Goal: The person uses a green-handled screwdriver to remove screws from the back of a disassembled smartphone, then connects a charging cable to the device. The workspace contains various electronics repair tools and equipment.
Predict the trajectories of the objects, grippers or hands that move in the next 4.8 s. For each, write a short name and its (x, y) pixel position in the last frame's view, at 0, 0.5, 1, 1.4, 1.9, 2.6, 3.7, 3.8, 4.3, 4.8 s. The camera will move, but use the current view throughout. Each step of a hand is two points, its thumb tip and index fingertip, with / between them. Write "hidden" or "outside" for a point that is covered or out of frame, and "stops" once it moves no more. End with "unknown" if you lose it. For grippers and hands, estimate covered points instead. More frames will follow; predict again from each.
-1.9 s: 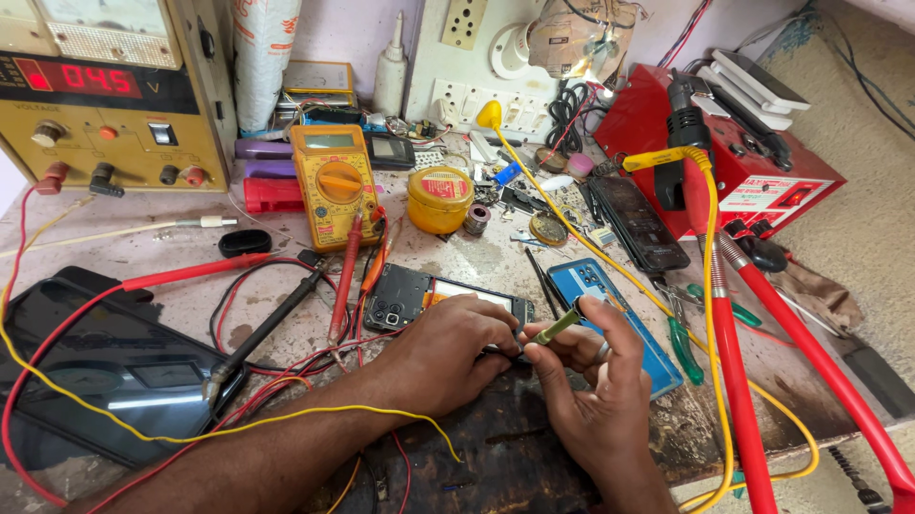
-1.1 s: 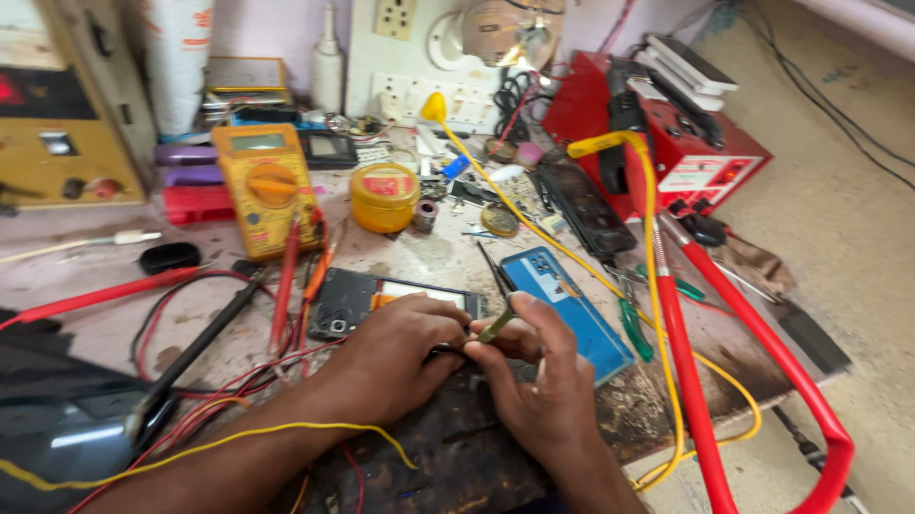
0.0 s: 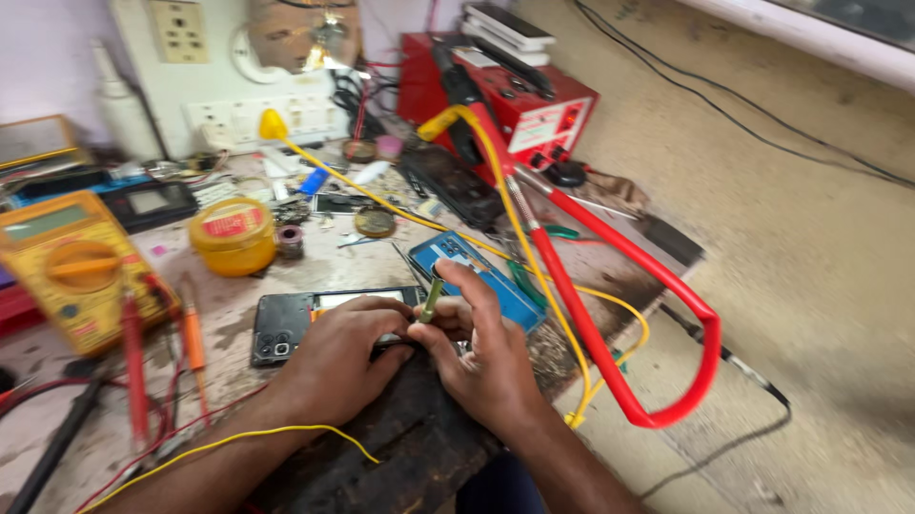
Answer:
green-handled screwdriver: (432, 300) (441, 299) (528, 269) (533, 272) (542, 270) stops
black smartphone with open back: (337, 326) (354, 319) (356, 319) (367, 315) (361, 313) (360, 314) (351, 318) (352, 317) (355, 316) (360, 310)
left hand: (403, 355)/(408, 335) (419, 353)/(423, 322) (418, 351)/(426, 328) (431, 347)/(432, 327) (425, 348)/(428, 326) (424, 349)/(426, 328) (408, 355)/(416, 332) (413, 353)/(421, 331) (423, 353)/(427, 326) (422, 346)/(425, 323)
right hand: (416, 331)/(449, 262) (424, 329)/(455, 263) (505, 294)/(563, 240) (511, 300)/(560, 241) (517, 293)/(577, 237) (517, 302)/(578, 249) (517, 303)/(574, 254) (516, 303)/(574, 252) (511, 305)/(571, 254) (516, 301)/(577, 247)

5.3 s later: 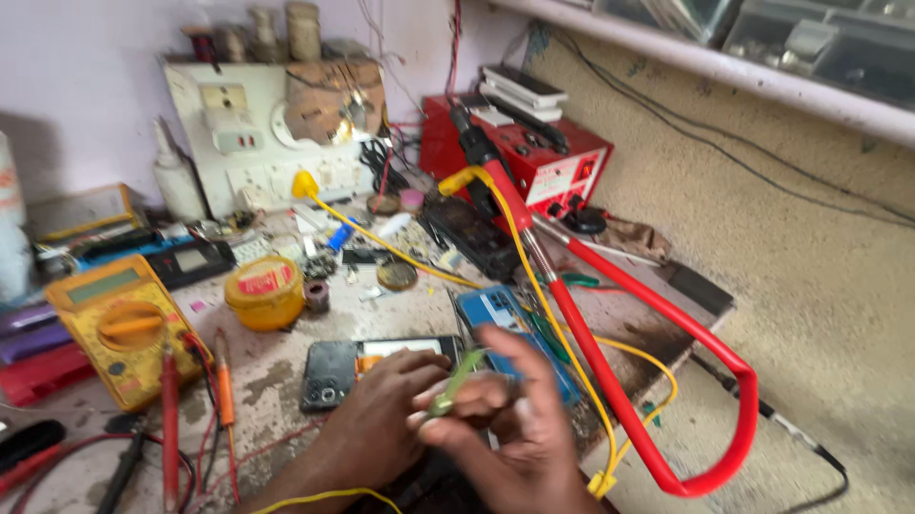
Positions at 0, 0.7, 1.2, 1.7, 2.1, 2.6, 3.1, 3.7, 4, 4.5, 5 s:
green-handled screwdriver: (453, 384) (492, 354) (490, 358) (486, 353) (483, 356) (516, 343) (544, 346) (542, 346) (541, 334) (475, 300) (465, 302)
black smartphone with open back: (383, 370) (362, 378) (361, 379) (351, 383) (339, 395) (343, 400) (343, 395) (342, 401) (347, 400) (352, 398) (354, 393)
left hand: (439, 422)/(457, 391) (434, 417)/(436, 402) (430, 418)/(431, 397) (425, 417)/(420, 398) (418, 403)/(409, 400) (400, 387)/(408, 368) (445, 427)/(411, 367) (445, 433)/(405, 338) (446, 431)/(410, 337) (450, 439)/(422, 334) (451, 436)/(398, 302)
right hand: (435, 434)/(491, 335) (473, 378)/(529, 324) (478, 376)/(539, 322) (465, 376)/(525, 309) (463, 383)/(521, 314) (501, 360)/(563, 301) (527, 367)/(580, 310) (525, 368)/(576, 308) (520, 359)/(586, 293) (450, 329)/(505, 258) (441, 325)/(493, 257)

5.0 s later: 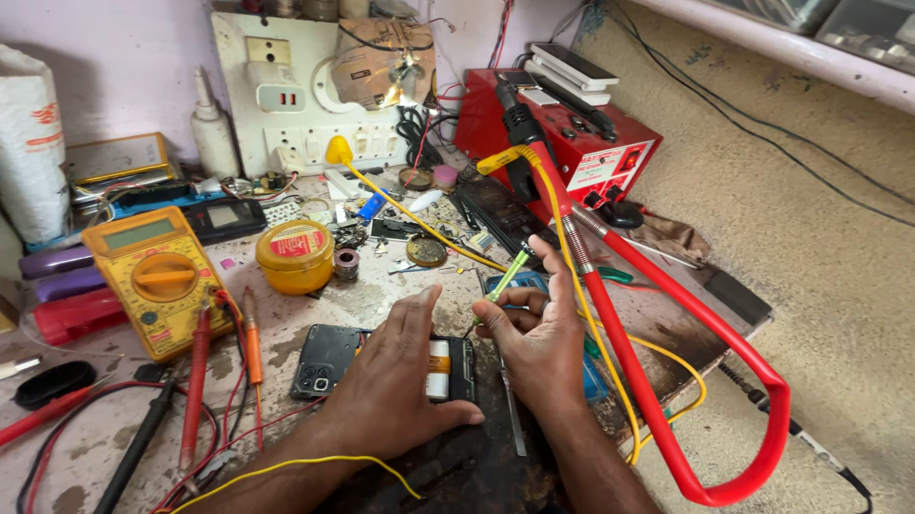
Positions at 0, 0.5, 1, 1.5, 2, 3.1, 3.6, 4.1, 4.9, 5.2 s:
green-handled screwdriver: (502, 284) (491, 284) (490, 285) (486, 290) (482, 291) (471, 307) stops
left hand: (477, 418)/(433, 278) (477, 429)/(432, 282) (476, 428)/(428, 284) (472, 431)/(431, 289) (470, 431)/(427, 290) (467, 431)/(424, 290) (462, 433)/(419, 292) (464, 434)/(423, 291) (462, 438)/(418, 292) (462, 436)/(403, 284)
right hand: (475, 306)/(534, 241) (466, 305)/(519, 244) (465, 307)/(518, 244) (462, 312)/(516, 244) (460, 320)/(509, 254) (464, 311)/(495, 279) (461, 312)/(491, 271) (462, 312)/(496, 276) (463, 329)/(492, 278) (456, 332)/(486, 276)

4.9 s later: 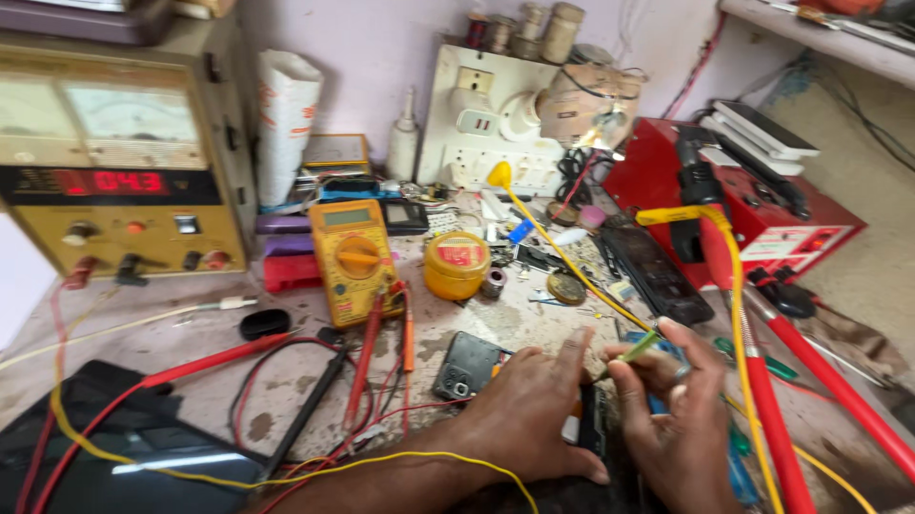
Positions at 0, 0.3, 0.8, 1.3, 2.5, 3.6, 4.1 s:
green-handled screwdriver: (633, 351) (628, 352) (632, 346) (779, 398) (762, 415) (718, 382) (723, 379)
black smartphone with open back: (518, 388) (520, 395) (525, 393) (531, 389) (546, 398) (532, 400) (529, 401)
left hand: (599, 483)/(580, 325) (598, 482)/(568, 314) (596, 479)/(583, 317) (605, 474)/(594, 319) (580, 409)/(578, 362) (522, 450)/(522, 392) (519, 451)/(522, 393)
right hand: (618, 374)/(667, 333) (611, 375)/(659, 328) (610, 373)/(661, 328) (753, 407)/(857, 370) (770, 432)/(835, 429) (739, 387)/(783, 380) (754, 383)/(800, 376)

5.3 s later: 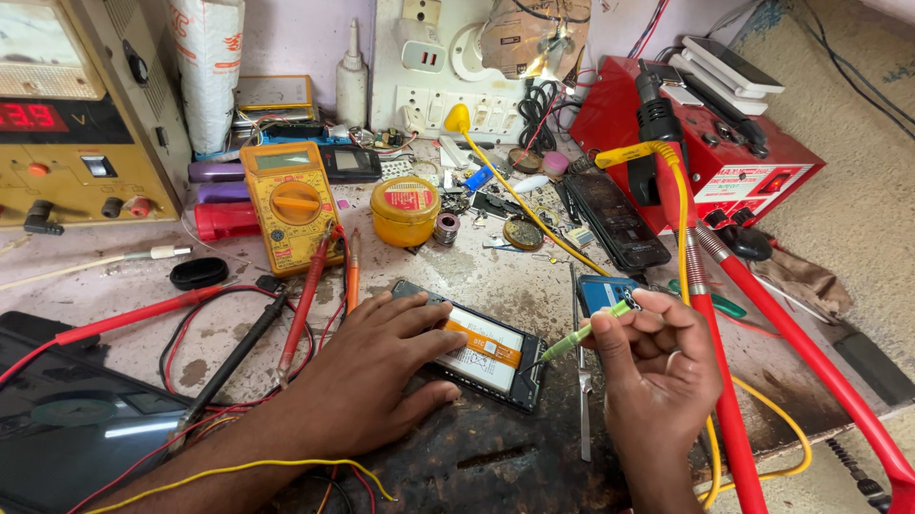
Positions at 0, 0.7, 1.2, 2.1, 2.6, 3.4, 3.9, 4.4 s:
green-handled screwdriver: (579, 336) (533, 325) (534, 345) (542, 349) (553, 327) (518, 270) (483, 302) (483, 302)
left hand: (452, 396)/(457, 339) (447, 399)/(456, 342) (446, 398)/(457, 344) (448, 392)/(454, 354) (450, 387)/(456, 347) (442, 386)/(425, 269) (439, 378)/(408, 262) (445, 407)/(411, 258)
right hand: (603, 320)/(636, 298) (531, 350)/(567, 291) (537, 362)/(591, 307) (534, 370)/(585, 338) (542, 363)/(596, 320) (524, 305)/(529, 270) (483, 376)/(494, 333) (470, 402)/(498, 333)

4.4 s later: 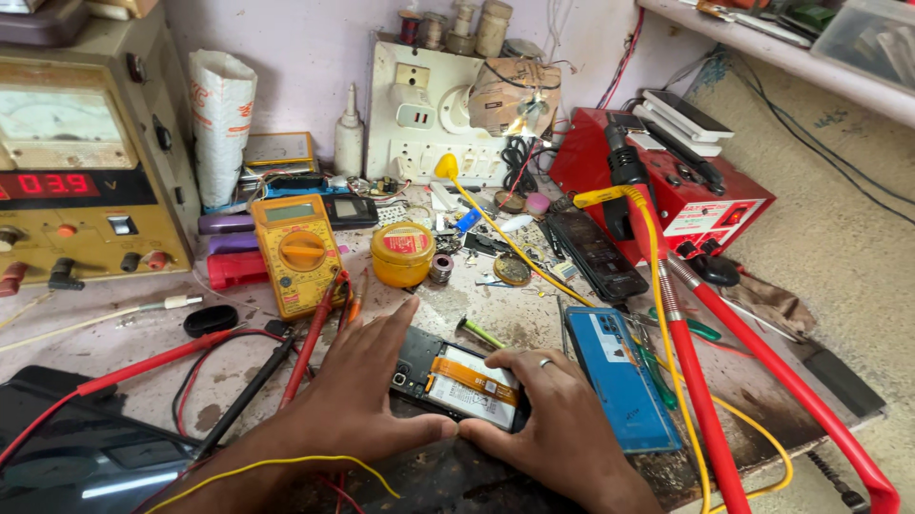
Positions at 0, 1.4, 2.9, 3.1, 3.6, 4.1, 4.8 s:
black smartphone with open back: (452, 381) (460, 333) (434, 361) (436, 363) (438, 364) (432, 361) (446, 371)
white charging cable: (100, 318) (100, 318) (100, 318) (100, 318) (100, 318) (159, 210) (277, 245)
left hand: (446, 432)/(409, 294) (433, 347)/(399, 286) (414, 348)/(375, 281) (422, 375)/(388, 304) (131, 273)/(146, 268) (139, 259)/(135, 239) (186, 230)/(166, 223)
right hand: (469, 427)/(492, 360) (499, 337)/(461, 337) (449, 433)/(451, 338) (448, 426)/(455, 338) (446, 423)/(456, 340) (424, 381)/(455, 310) (451, 179)/(442, 181)

